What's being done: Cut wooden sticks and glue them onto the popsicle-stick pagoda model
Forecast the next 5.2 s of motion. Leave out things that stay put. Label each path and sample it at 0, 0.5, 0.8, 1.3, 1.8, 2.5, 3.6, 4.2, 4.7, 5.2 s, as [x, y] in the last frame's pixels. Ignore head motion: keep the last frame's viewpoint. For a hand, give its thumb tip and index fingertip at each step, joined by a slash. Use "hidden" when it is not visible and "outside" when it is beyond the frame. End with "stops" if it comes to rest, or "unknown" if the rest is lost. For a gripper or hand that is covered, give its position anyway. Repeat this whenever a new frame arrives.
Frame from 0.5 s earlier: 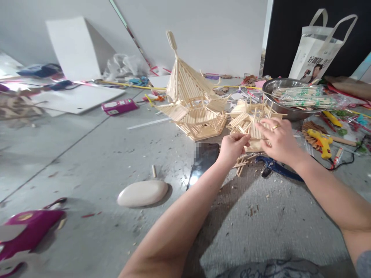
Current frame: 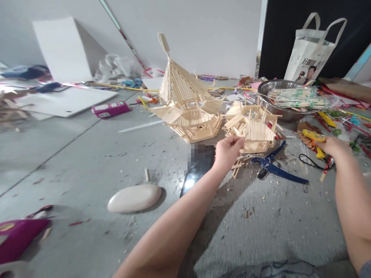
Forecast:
yellow hot glue gun: [317, 139] [328, 125] [321, 115] [273, 126] [269, 127] [269, 127] [288, 133] stops
short wooden stick: [244, 133] [243, 132] [233, 128] [234, 128] [237, 128] [237, 128] [248, 135] stops
left hand: [244, 139]/[244, 144] [241, 139]/[243, 143] [234, 133]/[236, 138] [235, 133]/[237, 138] [236, 134]/[238, 139] [236, 133]/[238, 139] [247, 142]/[247, 145] stops
right hand: [313, 140]/[324, 145] [324, 132]/[326, 133] [309, 132]/[305, 127] [268, 141]/[278, 146] [263, 141]/[270, 144] [263, 141]/[273, 145] [284, 144]/[282, 146] [280, 144]/[283, 148] stops

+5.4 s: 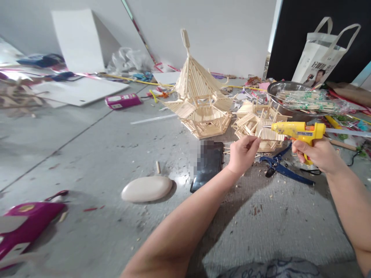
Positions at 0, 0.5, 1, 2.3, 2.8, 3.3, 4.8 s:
yellow hot glue gun: [301, 131] [314, 130] [314, 130] [315, 129] [319, 136] hidden [326, 141]
left hand: [259, 140]/[259, 144] [255, 139]/[253, 148] stops
right hand: [293, 142]/[294, 145] [305, 136]/[303, 138] [306, 137]/[302, 138] [307, 136]/[304, 137] [317, 133]/[316, 139] unknown

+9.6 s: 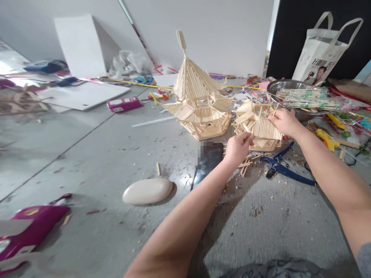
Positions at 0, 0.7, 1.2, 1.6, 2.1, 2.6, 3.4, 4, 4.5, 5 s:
left hand: [252, 136]/[253, 145] [252, 137]/[248, 124] [254, 136]/[253, 127] [257, 139]/[256, 129] [257, 139]/[257, 130] [257, 139]/[256, 130] [258, 139]/[257, 131] [255, 139]/[255, 130] [242, 136]/[249, 127] [251, 144]/[250, 150]
right hand: [269, 116]/[267, 121] [254, 137]/[254, 125] [255, 136]/[254, 126] [259, 138]/[257, 128] [259, 138]/[257, 128] [260, 138]/[255, 134] [257, 140]/[255, 134] [283, 141]/[281, 135] [303, 136]/[298, 136] [278, 165]/[283, 169]

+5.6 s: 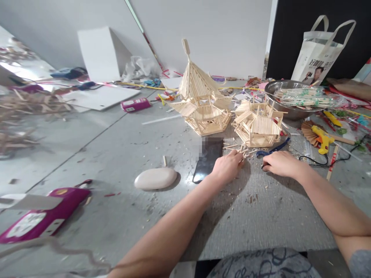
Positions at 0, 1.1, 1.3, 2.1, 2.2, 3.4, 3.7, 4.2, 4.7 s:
short wooden stick: hidden hidden [256, 161] [261, 159] [260, 159] [262, 162] [266, 166] hidden hidden
left hand: [243, 162]/[242, 162] [249, 161]/[247, 162] [255, 166]/[252, 168] [254, 165]/[254, 167] [254, 165]/[254, 168] [261, 170]/[260, 176] [264, 184]/[264, 186] [247, 157]/[247, 157] [248, 152]/[250, 153]
right hand: [265, 168]/[266, 168] [261, 166]/[262, 163] [259, 162]/[260, 163] [265, 156]/[267, 162] [265, 155]/[266, 161] [263, 161]/[263, 161] [268, 164]/[268, 166] [261, 155]/[255, 152] [261, 156]/[258, 155]

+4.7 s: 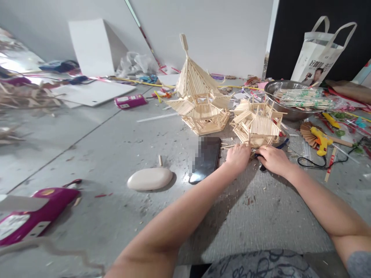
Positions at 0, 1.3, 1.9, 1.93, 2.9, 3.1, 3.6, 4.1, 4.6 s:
short wooden stick: hidden [256, 151] [258, 148] [258, 148] [249, 131] [248, 131] [249, 133] [267, 146] [271, 143]
left hand: [247, 153]/[249, 153] [254, 154]/[255, 157] [260, 150]/[258, 158] [260, 150]/[257, 158] [250, 135]/[247, 143] [251, 135]/[248, 143] [251, 134]/[250, 141] [264, 151]/[259, 160] [265, 152]/[260, 160]
right hand: [259, 157]/[256, 156] [260, 153]/[251, 145] [263, 152]/[253, 140] [263, 153]/[253, 139] [259, 156]/[250, 146] [258, 156]/[250, 146] [258, 157]/[249, 147] [269, 143]/[264, 137] [274, 143]/[274, 143]

